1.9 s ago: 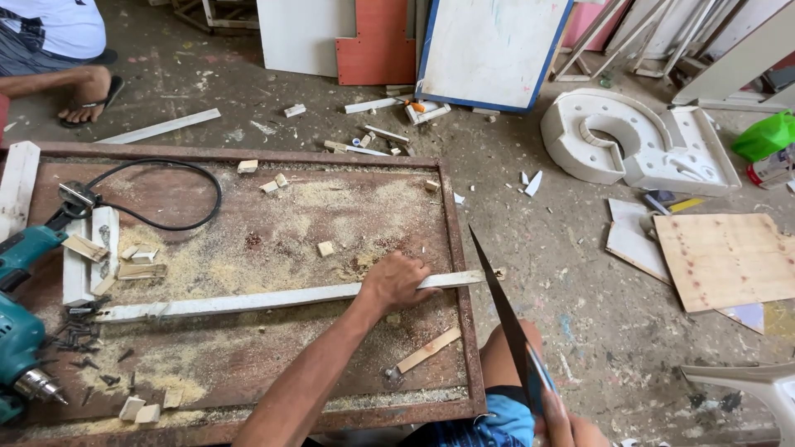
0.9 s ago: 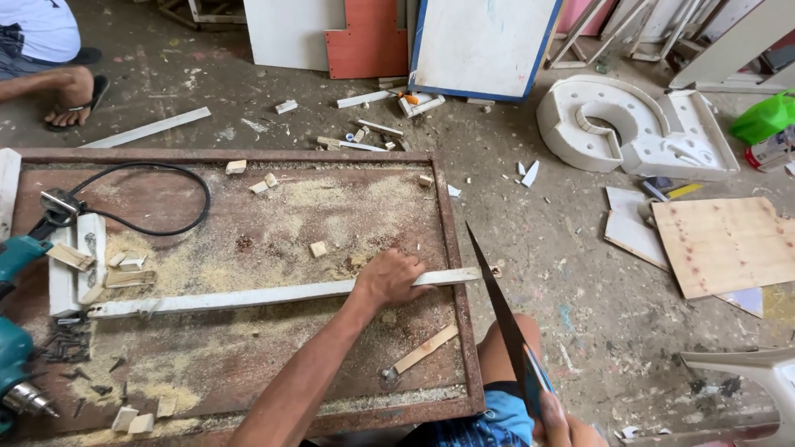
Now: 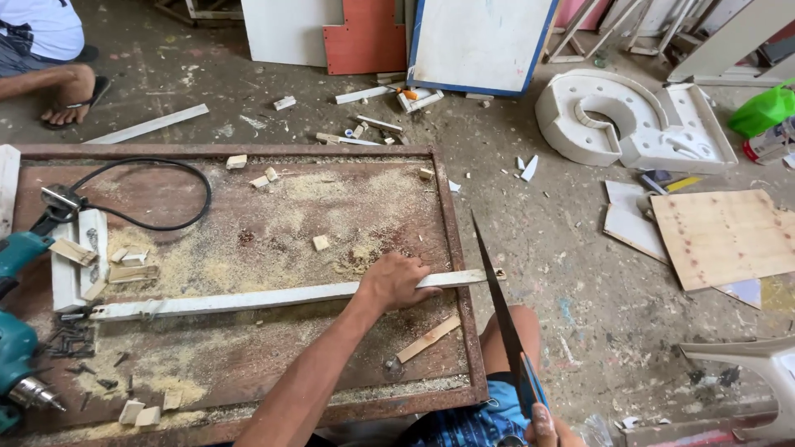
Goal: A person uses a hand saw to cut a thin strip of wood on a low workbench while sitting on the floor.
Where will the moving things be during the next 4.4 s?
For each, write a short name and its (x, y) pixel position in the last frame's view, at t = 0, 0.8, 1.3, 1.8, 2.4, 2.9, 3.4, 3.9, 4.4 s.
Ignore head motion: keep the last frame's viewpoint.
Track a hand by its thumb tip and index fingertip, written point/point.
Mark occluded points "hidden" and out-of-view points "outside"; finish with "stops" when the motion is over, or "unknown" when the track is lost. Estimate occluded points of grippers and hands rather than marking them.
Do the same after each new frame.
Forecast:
hand saw with blue handle: (509, 329) (489, 261) (492, 258) (492, 258) (491, 258) (518, 331) (487, 251) (500, 303) (519, 313)
right hand: (545, 406)/(529, 443) (507, 283)/(503, 335) (507, 318)/(490, 351) unknown

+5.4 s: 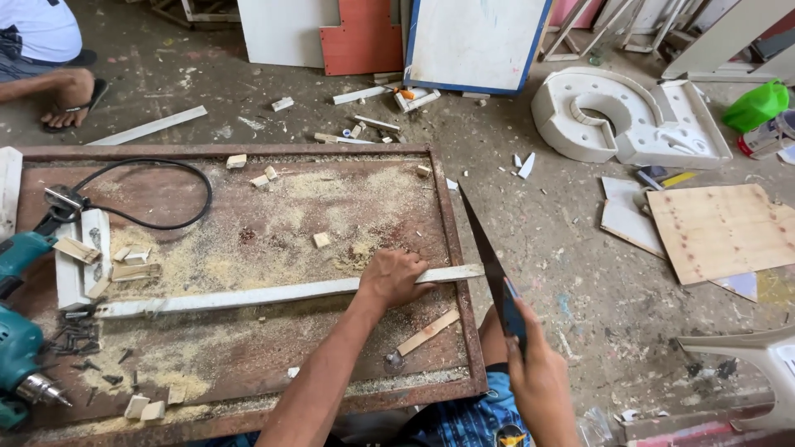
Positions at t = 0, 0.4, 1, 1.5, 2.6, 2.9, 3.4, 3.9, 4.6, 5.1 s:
hand saw with blue handle: (494, 273) (522, 320) (483, 246) (519, 318) (510, 299) (481, 250) (515, 326) (483, 254) (518, 329) (480, 248)
right hand: (511, 346)/(519, 300) (559, 393)/(561, 339) (497, 310)/(502, 267) (556, 390)/(558, 339) (536, 355)/(536, 306) (499, 310)/(499, 268) (544, 403)/(553, 355) (506, 317)/(503, 270) (550, 402)/(552, 362) (496, 307)/(499, 268)

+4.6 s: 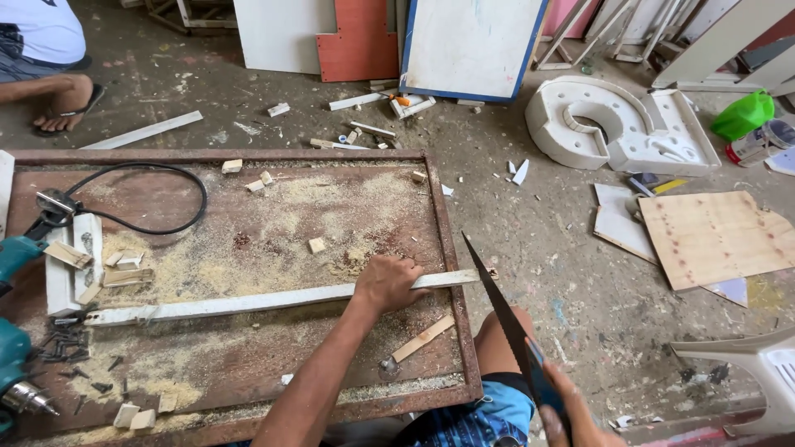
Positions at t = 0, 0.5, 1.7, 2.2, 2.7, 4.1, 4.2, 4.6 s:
hand saw with blue handle: (515, 334) (478, 253) (483, 259) (518, 330) (483, 263) (515, 335) (524, 338) (483, 257)
right hand: (547, 407)/(549, 367) (494, 312)/(496, 273) (494, 325)/(501, 283) (558, 408)/(562, 357) (492, 324)/(498, 286) (547, 400)/(557, 362) (564, 406)/(569, 364) (501, 296)/(500, 263)

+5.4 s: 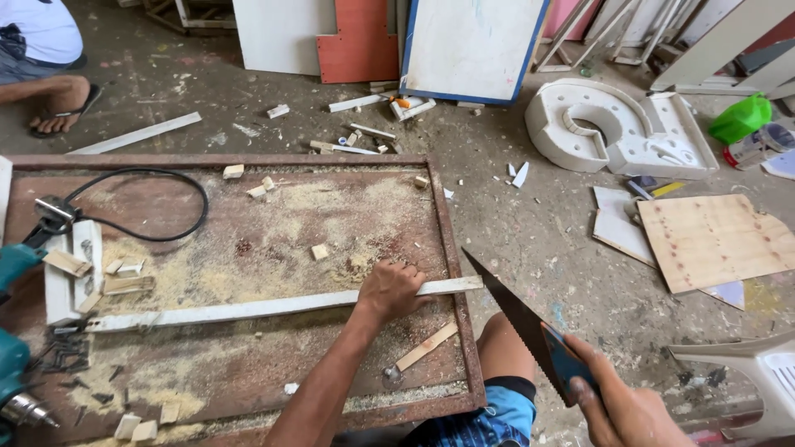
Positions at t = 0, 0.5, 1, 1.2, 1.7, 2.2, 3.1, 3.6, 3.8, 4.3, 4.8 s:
hand saw with blue handle: (532, 330) (485, 266) (534, 337) (489, 270) (486, 266) (490, 263) (517, 354) (491, 263) stops
right hand: (577, 382)/(572, 335) (501, 331)/(506, 288) (579, 400)/(573, 343) (517, 314)/(514, 283) (499, 327)/(503, 286) (498, 335)/(510, 294) outside/(557, 412) (512, 315)/(508, 274) (507, 315)/(504, 270) (501, 333)/(508, 292) (502, 326)/(507, 282)

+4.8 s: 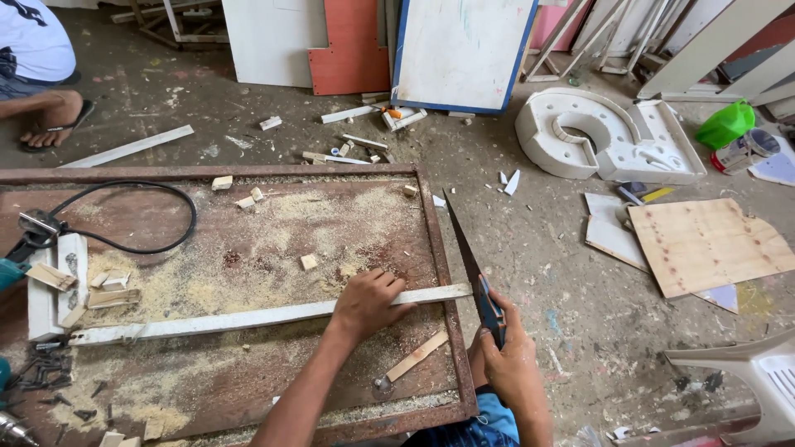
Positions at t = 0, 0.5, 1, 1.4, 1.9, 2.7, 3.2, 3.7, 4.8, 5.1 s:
hand saw with blue handle: (475, 273) (473, 276) (502, 341) (506, 338) (470, 267) (483, 300) (503, 346) (468, 264) (465, 265) (471, 269)
left hand: (417, 298)/(387, 298) (382, 306)/(359, 299) (385, 303)/(361, 295) (385, 304)/(358, 304) (383, 302)/(360, 299) (444, 294)/(420, 288) (445, 291)/(415, 292) (438, 293)/(416, 291) (436, 298)/(419, 286) (442, 294)/(415, 292)
right hand: (489, 333)/(493, 289) (483, 337)/(492, 293) (534, 423)/(544, 377) (542, 402)/(549, 360) (488, 311)/(489, 277) (502, 377)/(513, 351) (531, 426)/(536, 388) (488, 318)/(488, 280) (484, 294)/(477, 271) (483, 339)/(487, 297)

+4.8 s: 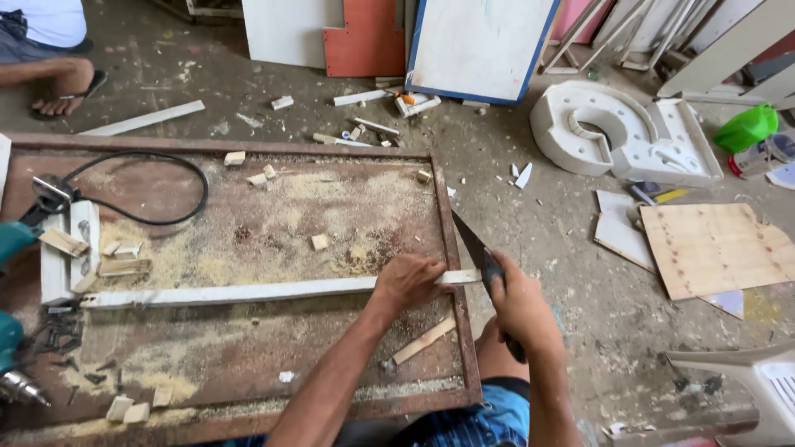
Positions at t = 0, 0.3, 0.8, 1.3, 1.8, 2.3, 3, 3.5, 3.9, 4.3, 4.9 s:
hand saw with blue handle: (478, 253) (483, 258) (518, 339) (484, 251) (510, 340) (482, 247) (502, 333) (484, 256) (491, 281) (516, 349) (488, 261)
right hand: (497, 283)/(490, 260) (493, 327)/(499, 287) (553, 404)/(553, 358) (494, 302)/(495, 265) (544, 430)/(552, 385) (497, 286)/(494, 257) (528, 427)/(534, 377) (499, 300)/(495, 265) (497, 363)/(506, 319) (557, 440)/(556, 391) (502, 319)/(506, 280)

